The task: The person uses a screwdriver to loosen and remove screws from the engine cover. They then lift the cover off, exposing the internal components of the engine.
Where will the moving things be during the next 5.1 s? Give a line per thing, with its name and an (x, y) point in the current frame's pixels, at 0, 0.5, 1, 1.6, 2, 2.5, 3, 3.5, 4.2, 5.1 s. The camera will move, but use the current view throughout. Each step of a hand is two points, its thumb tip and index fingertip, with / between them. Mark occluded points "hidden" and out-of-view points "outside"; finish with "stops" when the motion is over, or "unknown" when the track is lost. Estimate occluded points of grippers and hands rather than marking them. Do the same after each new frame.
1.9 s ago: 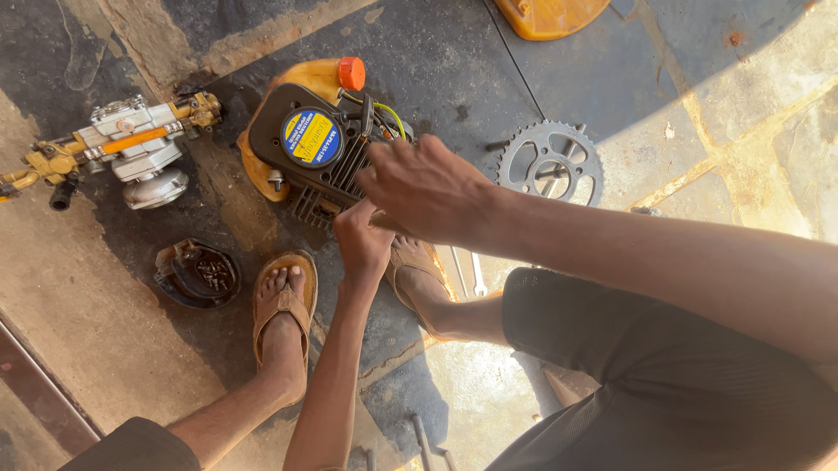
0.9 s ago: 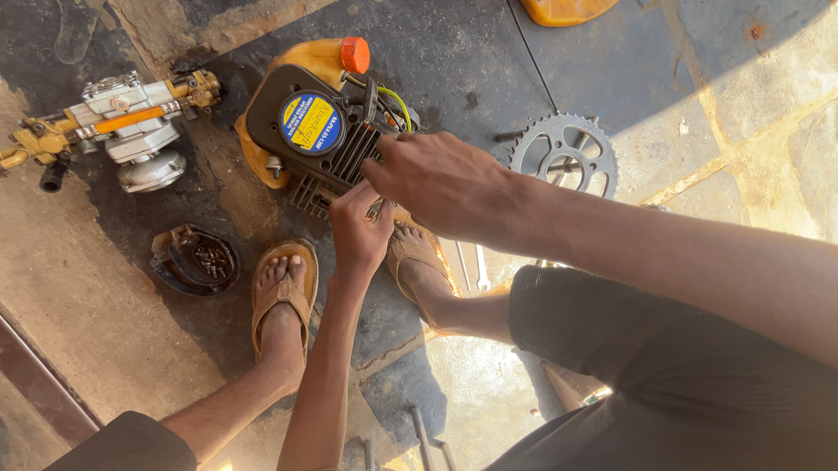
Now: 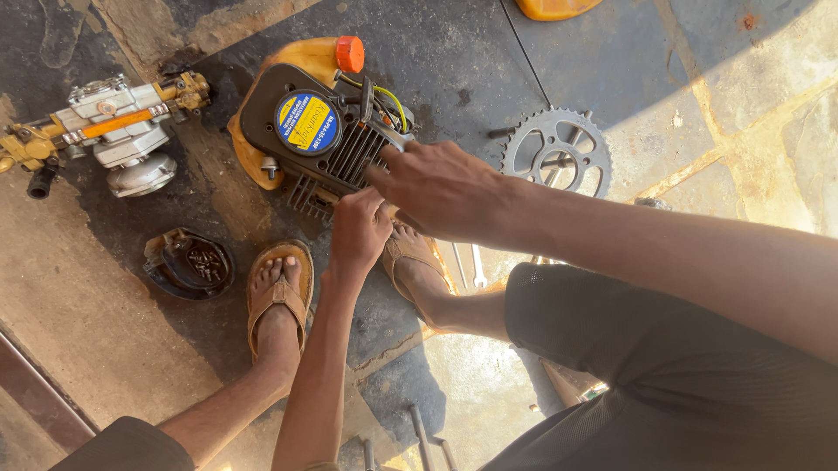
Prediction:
green-handled screwdriver: hidden hidden hidden hidden hidden (386, 169) (357, 194) (288, 190) (290, 194) (295, 191)
left hand: (389, 205)/(393, 196) (401, 201)/(397, 183) (390, 200)/(380, 197) (389, 199)/(380, 201) (396, 200)/(382, 198) (393, 193)/(385, 185) (391, 198)/(391, 192) (347, 182)/(342, 175) stops
right hand: (399, 215)/(394, 183) (416, 207)/(390, 199) (401, 205)/(368, 186) (382, 204)/(352, 185) (394, 197)/(374, 175) (375, 188)/(341, 157) (416, 223)/(409, 209) (399, 212)/(393, 201) (417, 201)/(419, 197) (427, 177)/(418, 175)

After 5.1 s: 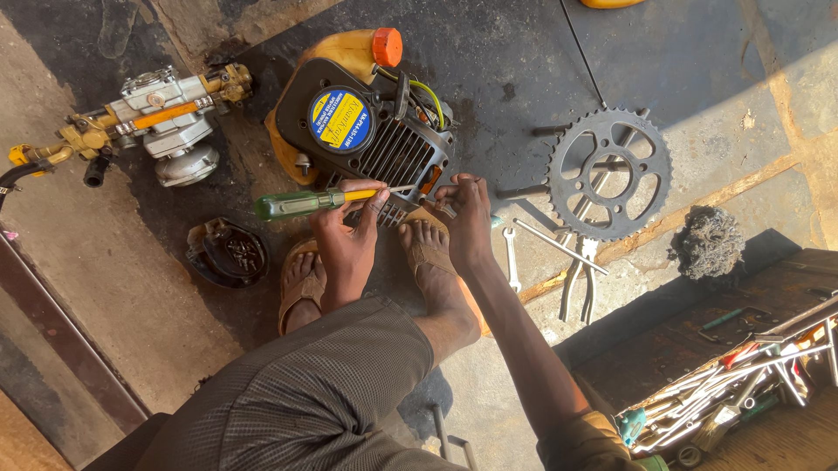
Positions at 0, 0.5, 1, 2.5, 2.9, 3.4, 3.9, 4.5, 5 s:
green-handled screwdriver: (329, 199) (327, 198) (319, 196) (136, 164) (541, 218) (534, 293) hidden hidden (529, 338)
black engine cover with blue and yellow label: (363, 136) (363, 136) (363, 136) (363, 136) (363, 136) (384, 133) (387, 139) (384, 137) (380, 133)
yellow fuel tank with orange cap and hoses: (330, 52) (330, 52) (330, 52) (330, 52) (330, 52) (333, 49) (304, 75) (282, 87) (232, 108)
small metal engine block: (419, 105) (419, 105) (419, 105) (419, 105) (419, 105) (422, 98) (399, 78) (375, 72) (360, 120)
left hand: (385, 192)/(382, 184) (384, 191)/(380, 183) (377, 188)/(371, 182) (138, 207)/(141, 200) (414, 263)/(412, 221) (397, 145)/(329, 49) (394, 133)/(308, 89) (378, 167)/(300, 90) (329, 168)/(335, 76)
right hand: (465, 183)/(455, 180) (425, 207)/(434, 195) (427, 203)/(442, 192) (270, 212)/(269, 187) (516, 224)/(506, 215) (520, 307)/(532, 298) (544, 311)/(553, 302) (616, 272)/(624, 259) outside

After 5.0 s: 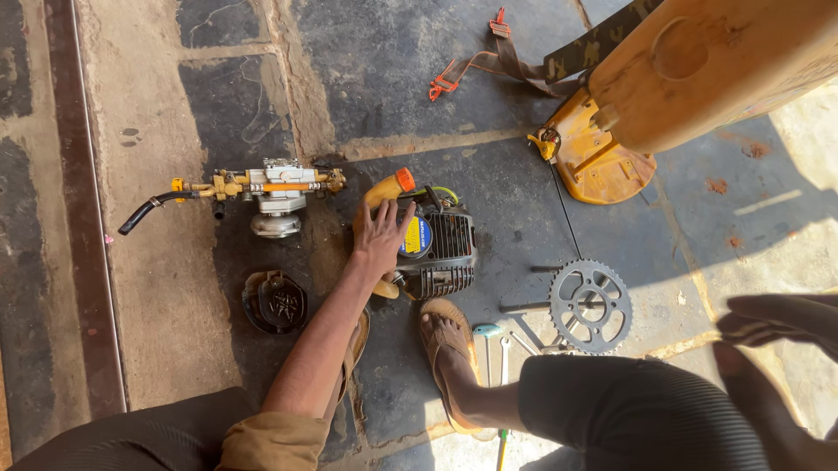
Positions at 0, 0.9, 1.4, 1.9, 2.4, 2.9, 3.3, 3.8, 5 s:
black engine cover with blue and yellow label: (429, 243) (457, 232) (522, 202) (534, 194) stops
yellow fuel tank with orange cap and hoses: (372, 200) (372, 200) (372, 200) (372, 200) (372, 200) (372, 200) (366, 210) (362, 210) (365, 216)
left hand: (385, 258)/(413, 201) (409, 267)/(421, 185) (505, 239)/(483, 208) (542, 204)/(479, 191) (532, 213)/(500, 179) (461, 158)/(447, 140) (382, 210)/(361, 200) (379, 205)/(363, 199) (376, 220)/(356, 206)
right hand: (692, 338)/(720, 304) (460, 237)/(465, 200) (500, 194)/(496, 148) (529, 222)/(522, 172) (538, 241)/(529, 195) (508, 243)/(497, 201) (461, 234)/(454, 197) (437, 226)/(433, 194) (436, 228)/(427, 196)

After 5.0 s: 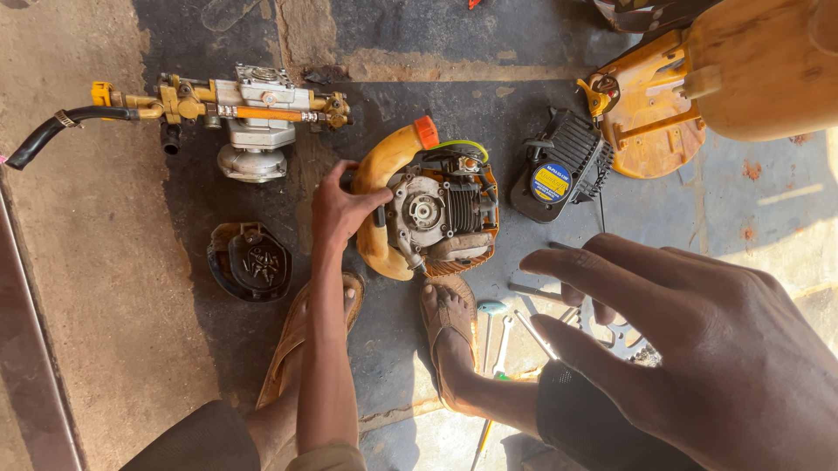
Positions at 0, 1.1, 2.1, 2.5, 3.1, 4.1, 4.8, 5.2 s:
yellow fuel tank with orange cap and hoses: (372, 181) (396, 163) stops
left hand: (390, 195)/(362, 168) (486, 199)/(457, 172) (499, 213)/(470, 191) (499, 214)/(472, 192) (503, 221)/(474, 192) (503, 222)/(480, 199) stops
right hand: (546, 329)/(534, 267) (498, 147)/(490, 135) (488, 160)/(494, 170) (492, 160)/(499, 171) (492, 160)/(492, 161) (515, 156)/(515, 163) (506, 182)/(503, 176) (504, 168)/(502, 183)

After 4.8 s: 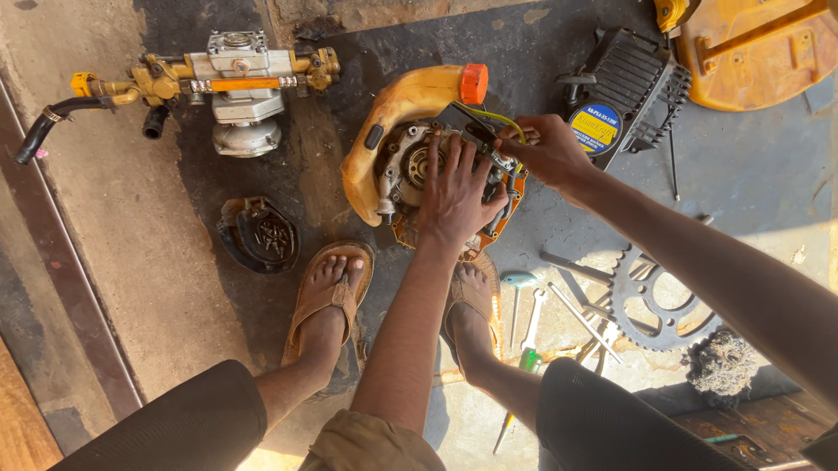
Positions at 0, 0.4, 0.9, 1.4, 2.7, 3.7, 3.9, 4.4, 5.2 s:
yellow fuel tank with orange cap and hoses: (382, 115) (382, 115) (382, 115) (387, 117) hidden (203, 42) (213, 41) (280, 101) (298, 172)
small metal engine block: (441, 175) (441, 178) (442, 179) (445, 179) (431, 167) (420, 163) (420, 163) (413, 163) (434, 175)
left hand: (504, 190)/(481, 155) (502, 190)/(479, 159) (502, 188)/(479, 161) (503, 189)/(478, 162) (491, 179)/(467, 152) (481, 177)/(453, 153) (484, 178)/(455, 154) (484, 177)/(452, 145) (493, 178)/(479, 146)
right hand: (483, 141)/(486, 134) (480, 124)/(483, 143) (483, 92)/(481, 100) (473, 126)/(483, 60) unknown

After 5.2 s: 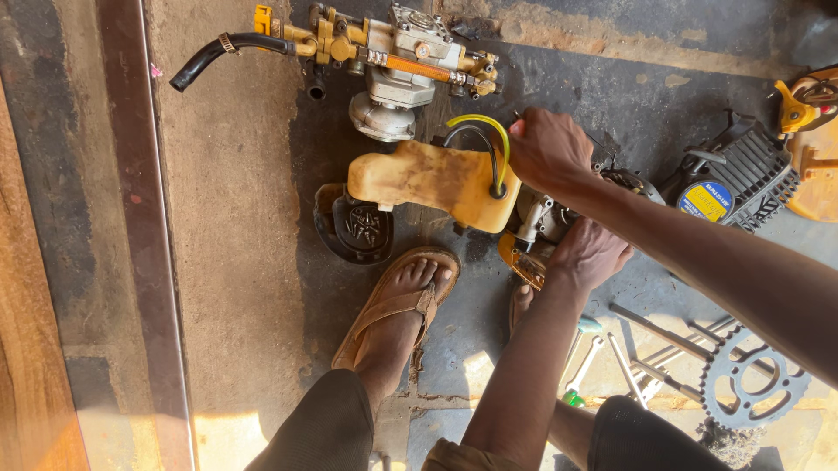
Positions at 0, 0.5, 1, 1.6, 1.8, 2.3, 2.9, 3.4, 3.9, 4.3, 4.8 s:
yellow fuel tank with orange cap and hoses: (436, 181) (405, 175) stops
small metal engine block: (570, 220) (566, 214) (559, 213) (567, 216) (569, 215) (571, 217) (554, 216) (560, 216) (559, 218) (552, 210) (561, 207)
left hand: (634, 241)/(623, 205) (627, 236)/(629, 191) (642, 240)/(625, 194) (635, 242)/(611, 207) (636, 239)/(609, 209) (647, 235)/(616, 206) (647, 280)/(677, 238) (625, 290)/(644, 238) (634, 236)/(632, 250) (641, 232)/(637, 243) (631, 238)/(639, 242)
right hand: (491, 119)/(516, 146) (471, 140)/(478, 157) (504, 116)/(512, 126) (664, 185)/(679, 175) (665, 196)/(679, 186) (652, 263)/(647, 251) (614, 272)/(607, 270) (618, 266)/(613, 270) (617, 268)/(604, 283) (618, 264)/(607, 268) (615, 243)/(602, 243)

